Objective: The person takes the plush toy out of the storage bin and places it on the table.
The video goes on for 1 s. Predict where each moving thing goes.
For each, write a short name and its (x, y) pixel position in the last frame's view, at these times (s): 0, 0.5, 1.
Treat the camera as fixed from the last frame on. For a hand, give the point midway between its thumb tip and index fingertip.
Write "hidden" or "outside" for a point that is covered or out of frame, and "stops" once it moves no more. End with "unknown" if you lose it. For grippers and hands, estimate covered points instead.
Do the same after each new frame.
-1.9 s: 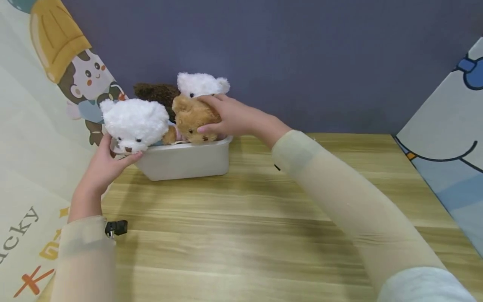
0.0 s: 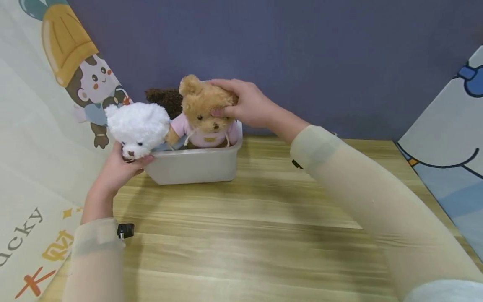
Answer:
tan teddy bear in pink hoodie: (207, 119) (237, 85) (278, 82)
right hand: (210, 96) (258, 49) (299, 43)

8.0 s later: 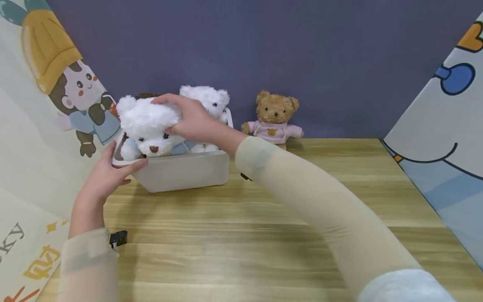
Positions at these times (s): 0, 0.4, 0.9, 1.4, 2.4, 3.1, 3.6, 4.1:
white teddy bear in blue hoodie: (152, 133) (165, 126) (180, 117) (191, 114) (233, 91) (269, 78) (308, 89) (344, 110)
right hand: (156, 117) (170, 102) (190, 87) (206, 82) (268, 58) (316, 46) (350, 57) (378, 77)

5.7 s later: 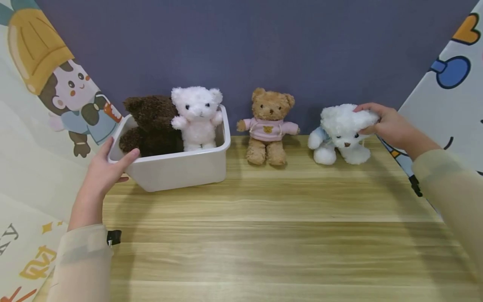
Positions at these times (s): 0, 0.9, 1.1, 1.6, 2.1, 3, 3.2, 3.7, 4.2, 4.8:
white teddy bear in blue hoodie: (342, 136) (338, 132) (336, 129) (334, 125) (323, 124) stops
right hand: (359, 119) (357, 112) (355, 104) (355, 96) (344, 87) (284, 76) (274, 75) (240, 76) (208, 87) (192, 98)

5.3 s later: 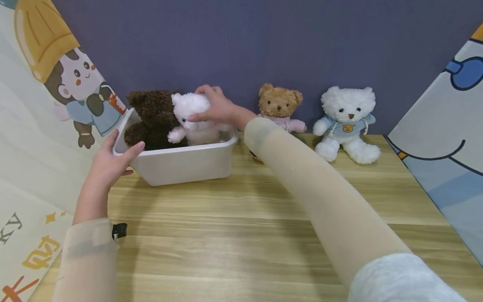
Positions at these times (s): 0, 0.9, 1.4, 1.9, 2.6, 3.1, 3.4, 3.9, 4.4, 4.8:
white and pale pink teddy bear: (195, 122) (195, 123) (195, 123) (193, 123) (195, 118) (201, 103) (208, 97) (228, 80) (266, 76) (288, 84)
right hand: (191, 103) (190, 106) (191, 106) (188, 105) (194, 93) (216, 73) (227, 65) (266, 47) (316, 47) (337, 52)

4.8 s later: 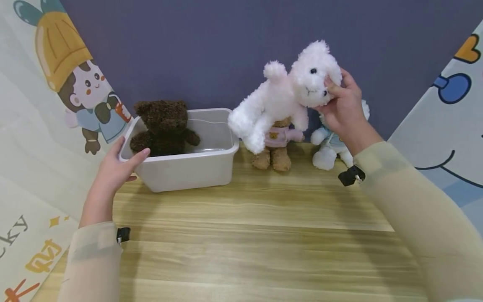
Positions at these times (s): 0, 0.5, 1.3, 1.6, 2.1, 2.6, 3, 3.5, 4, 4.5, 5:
white and pale pink teddy bear: (286, 95) (289, 117) (278, 160) (275, 161) (272, 168) stops
right hand: (330, 67) (329, 85) (294, 126) (289, 132) (280, 144) (276, 140) (276, 137) (278, 129) (275, 115) (262, 106) (240, 101)

